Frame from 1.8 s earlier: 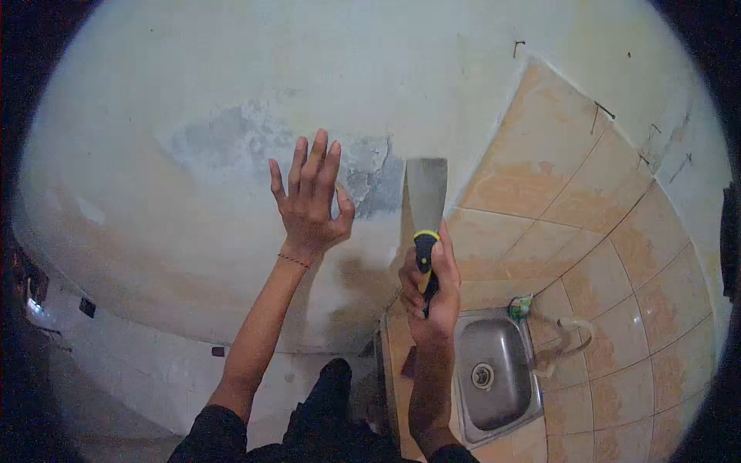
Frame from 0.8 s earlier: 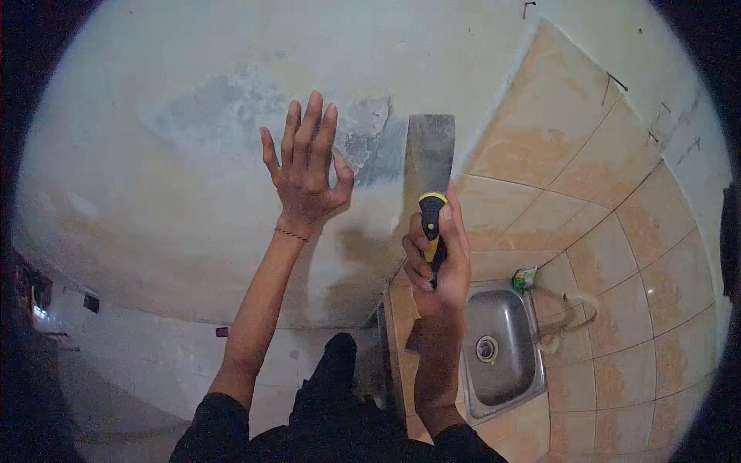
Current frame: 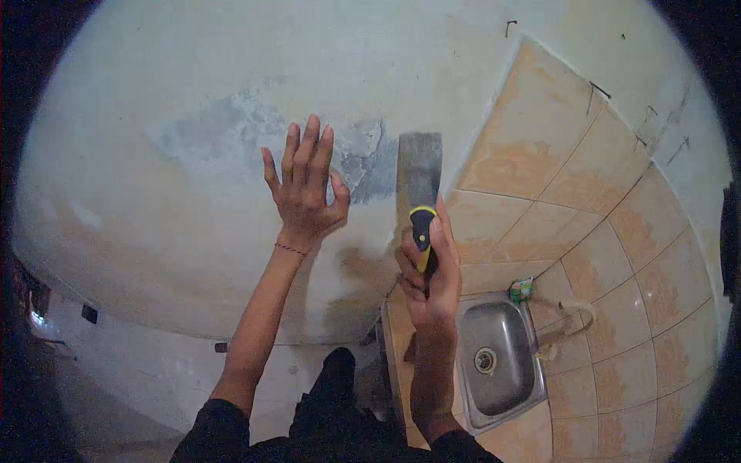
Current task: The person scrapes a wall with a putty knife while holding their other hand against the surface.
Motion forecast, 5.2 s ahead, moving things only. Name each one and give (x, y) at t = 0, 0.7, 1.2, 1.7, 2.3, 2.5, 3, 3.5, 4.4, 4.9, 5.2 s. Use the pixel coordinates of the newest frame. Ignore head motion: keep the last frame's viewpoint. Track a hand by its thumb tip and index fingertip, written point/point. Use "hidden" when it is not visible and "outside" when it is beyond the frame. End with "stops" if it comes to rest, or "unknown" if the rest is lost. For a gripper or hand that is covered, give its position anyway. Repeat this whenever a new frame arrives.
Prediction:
putty knife with black and yellow handle: (423, 206) (420, 214) (419, 214) (388, 219) stops
right hand: (450, 218)/(427, 194) (440, 226)/(430, 200) (437, 228)/(428, 202) (385, 235)/(403, 190) (383, 228)/(383, 191) (385, 228)/(383, 193) (387, 227)/(386, 192) (388, 222)/(386, 181) (387, 223)/(388, 187) stops

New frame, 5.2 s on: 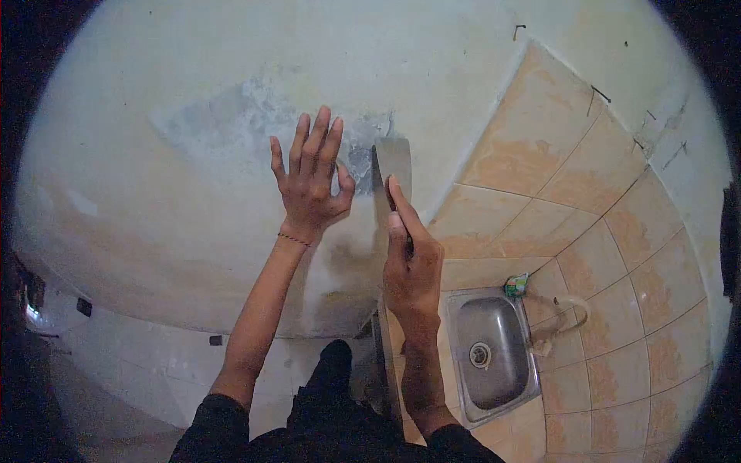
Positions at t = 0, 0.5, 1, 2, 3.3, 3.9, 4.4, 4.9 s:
putty knife with black and yellow handle: (399, 207) (399, 203) (399, 202) (397, 202) (416, 208) (418, 207) (422, 202) (424, 205)
right hand: (401, 211)/(398, 179) (401, 210)/(399, 179) (401, 211)/(397, 179) (399, 211)/(397, 177) (440, 219)/(429, 188) (440, 220)/(421, 209) (440, 219)/(424, 205) (446, 216)/(431, 193)

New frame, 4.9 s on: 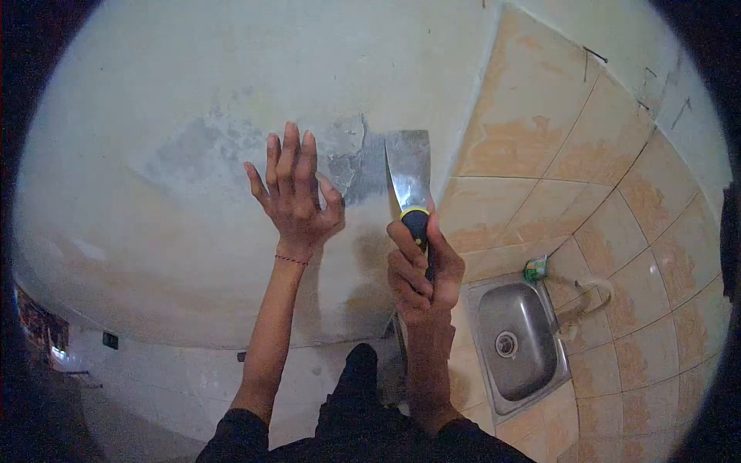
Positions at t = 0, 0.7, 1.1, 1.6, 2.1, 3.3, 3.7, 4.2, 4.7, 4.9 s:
putty knife with black and yellow handle: (413, 210) (415, 208) (411, 214) (417, 205) (405, 214) (385, 252) (417, 234) (416, 228) stops
right hand: (440, 218)/(418, 195) (442, 220)/(422, 209) (440, 221)/(421, 218) (446, 216)/(423, 185) (433, 220)/(409, 210) (385, 268)/(390, 229) (440, 242)/(418, 213) (438, 237)/(421, 226) (441, 234)/(421, 211) (437, 231)/(420, 209)

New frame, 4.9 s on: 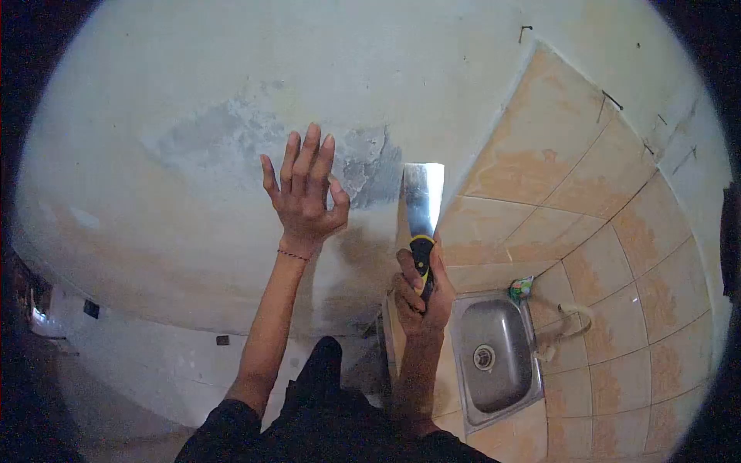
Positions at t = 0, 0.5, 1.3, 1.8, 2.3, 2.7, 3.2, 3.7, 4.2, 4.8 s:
putty knife with black and yellow handle: (421, 236) (421, 236) (422, 236) (421, 231) (425, 224) (421, 225) (421, 226) (422, 214) (409, 242) (400, 238)
right hand: (439, 246)/(425, 223) (440, 245)/(424, 221) (442, 246)/(427, 219) (442, 245)/(423, 224) (446, 237)/(425, 218) (443, 240)/(424, 217) (443, 235)/(424, 219) (442, 225)/(426, 228) (435, 256)/(420, 218) (423, 249)/(408, 242)

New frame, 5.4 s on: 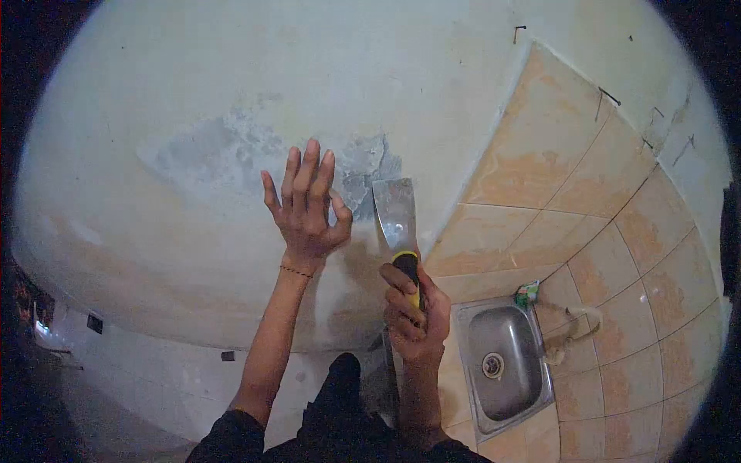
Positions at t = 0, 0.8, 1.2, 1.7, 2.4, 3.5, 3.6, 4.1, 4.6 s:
putty knife with black and yellow handle: (404, 251) (408, 252) (405, 250) (407, 236) (419, 252) (429, 247) (429, 245) stops
right hand: (425, 263)/(415, 270) (427, 265)/(415, 259) (427, 260)/(413, 254) (428, 254)/(419, 265) (443, 262)/(426, 229) (453, 259)/(442, 228) (452, 254)/(440, 223) stops

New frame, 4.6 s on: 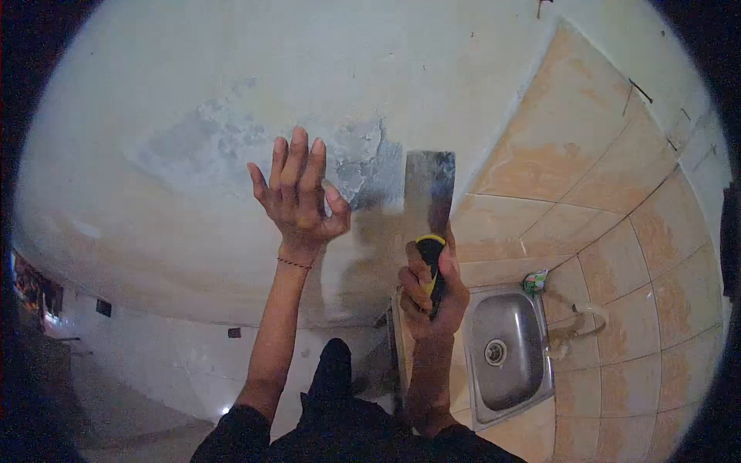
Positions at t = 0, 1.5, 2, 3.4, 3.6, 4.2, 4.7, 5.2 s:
right hand: (451, 253)/(441, 214) (452, 263)/(439, 241) (455, 260)/(440, 229) (460, 259)/(441, 223) stops

